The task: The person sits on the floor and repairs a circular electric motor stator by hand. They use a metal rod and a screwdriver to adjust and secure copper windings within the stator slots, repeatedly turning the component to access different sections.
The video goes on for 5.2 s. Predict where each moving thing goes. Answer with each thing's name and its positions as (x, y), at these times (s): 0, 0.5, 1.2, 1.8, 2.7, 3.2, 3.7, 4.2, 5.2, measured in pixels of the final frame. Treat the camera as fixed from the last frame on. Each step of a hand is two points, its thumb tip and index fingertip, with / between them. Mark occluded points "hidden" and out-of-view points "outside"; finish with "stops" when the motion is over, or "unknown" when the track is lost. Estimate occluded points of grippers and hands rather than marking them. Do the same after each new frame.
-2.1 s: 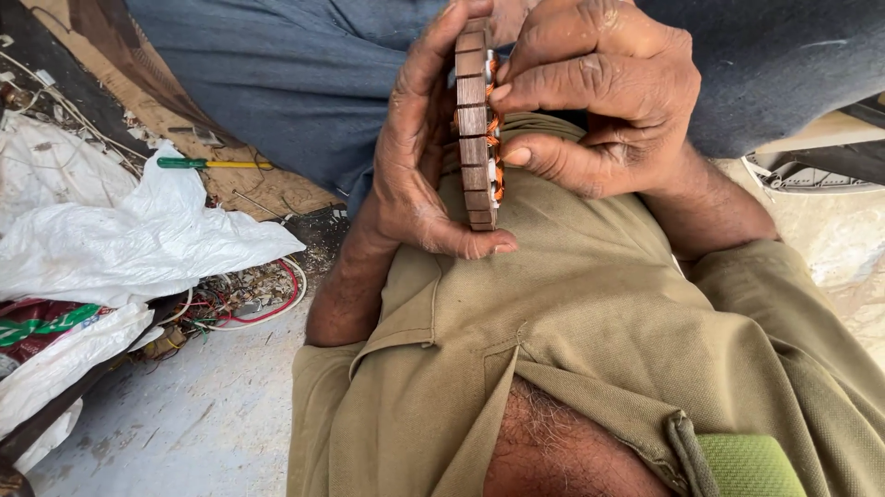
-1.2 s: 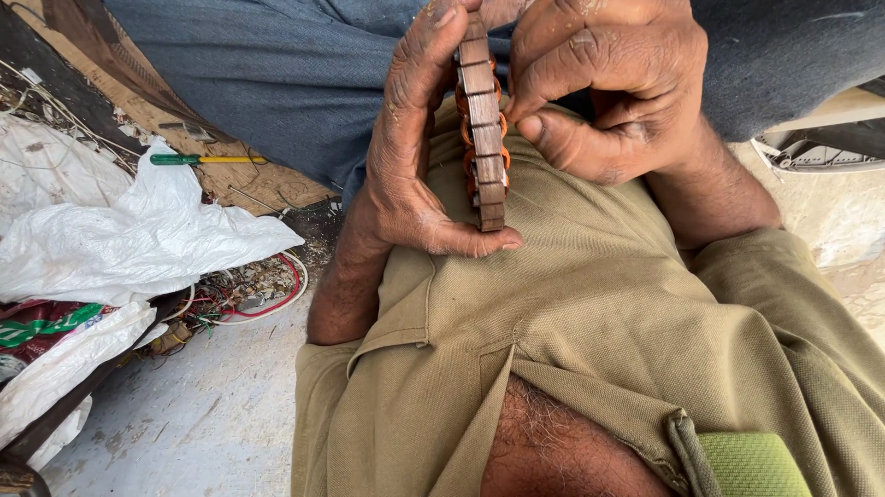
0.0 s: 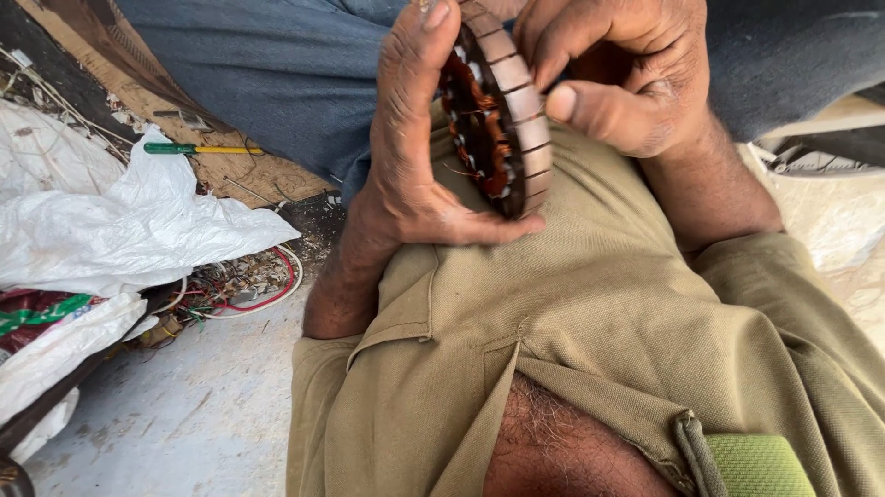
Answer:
circular motor stator with copper windings: (494, 110) (542, 118) (538, 48) (533, 95) (521, 102) (511, 70) (503, 61) (494, 51) (498, 36)
left hand: (524, 225)/(450, 39) (514, 204)/(552, 48) (532, 175)/(449, 9) (498, 176)/(437, 30) (501, 178)/(382, 58) (512, 173)/outside (503, 169)/outside (489, 148)/outside (516, 128)/outside
right hand: (554, 101)/(542, 81) outside (649, 24)/(544, 10) (667, 55)/(558, 33) (680, 85)/(564, 50) (660, 71)/(550, 50) (629, 75)/(529, 56) (602, 76)/(524, 51) (650, 19)/(519, 16)

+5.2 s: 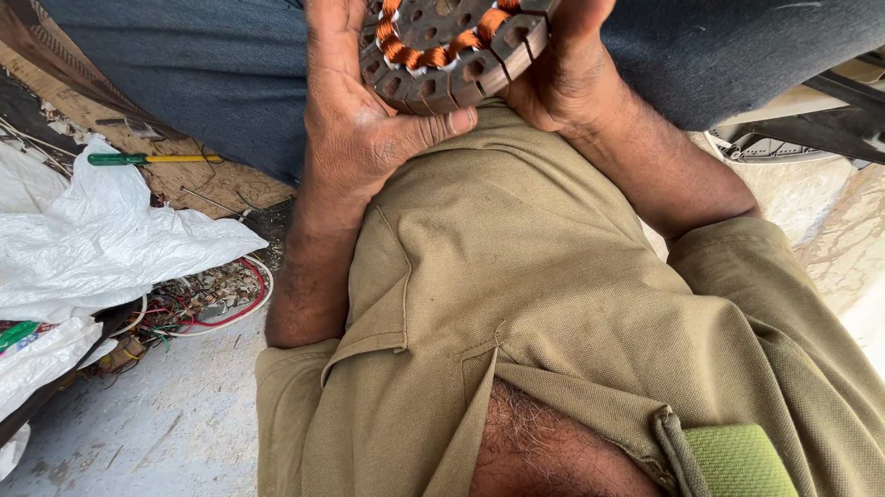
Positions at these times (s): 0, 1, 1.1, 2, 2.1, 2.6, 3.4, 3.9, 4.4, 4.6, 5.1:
circular motor stator with copper windings: (451, 34) (472, 58) (474, 58) (454, 56) (445, 57) (450, 51) (467, 76) (468, 79) (462, 82) (462, 84) (463, 63)
left hand: (474, 128)/outside (450, 66)/(446, 64) (448, 64)/(446, 65) (455, 100)/(438, 70) (477, 122)/(466, 81) (466, 126)/(452, 96) (432, 116)/(409, 101) (435, 128)/(422, 115) (428, 117)/(406, 107) (428, 118)/(410, 109) (438, 127)/(422, 105)
right hand: (601, 15)/(473, 13) (533, 79)/(461, 22) (535, 72)/(461, 22) (516, 5)/(464, 26) (502, 10)/(465, 36) (503, 1)/(455, 12) (527, 15)/(496, 37) (522, 25)/(496, 43) (525, 23)/(500, 42) (525, 24)/(503, 43) outside/(506, 15)

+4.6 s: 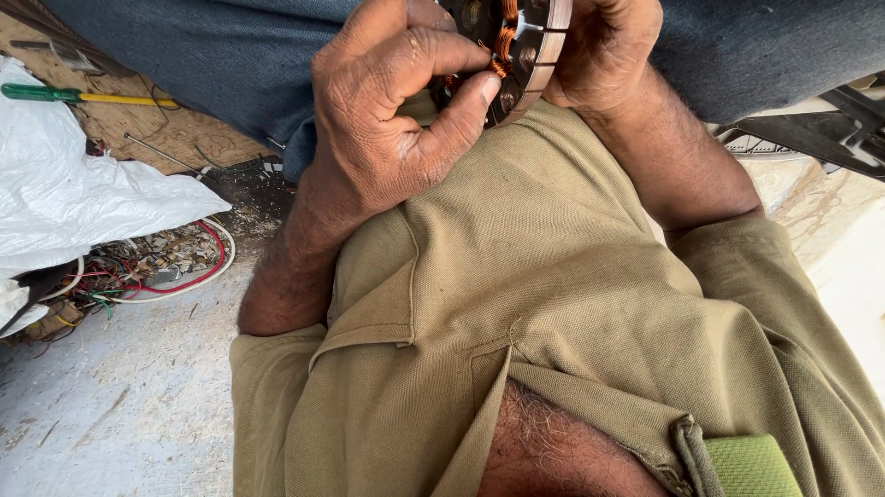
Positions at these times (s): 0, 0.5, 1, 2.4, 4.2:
circular motor stator with copper windings: (513, 44) (527, 18) (516, 46) (440, 69) outside
left hand: (493, 75)/(477, 59) (499, 87)/(489, 58) (530, 164)/(503, 99) (508, 193)/(414, 39) (9, 99)/outside
right hand: outside/(547, 8) outside outside outside unknown

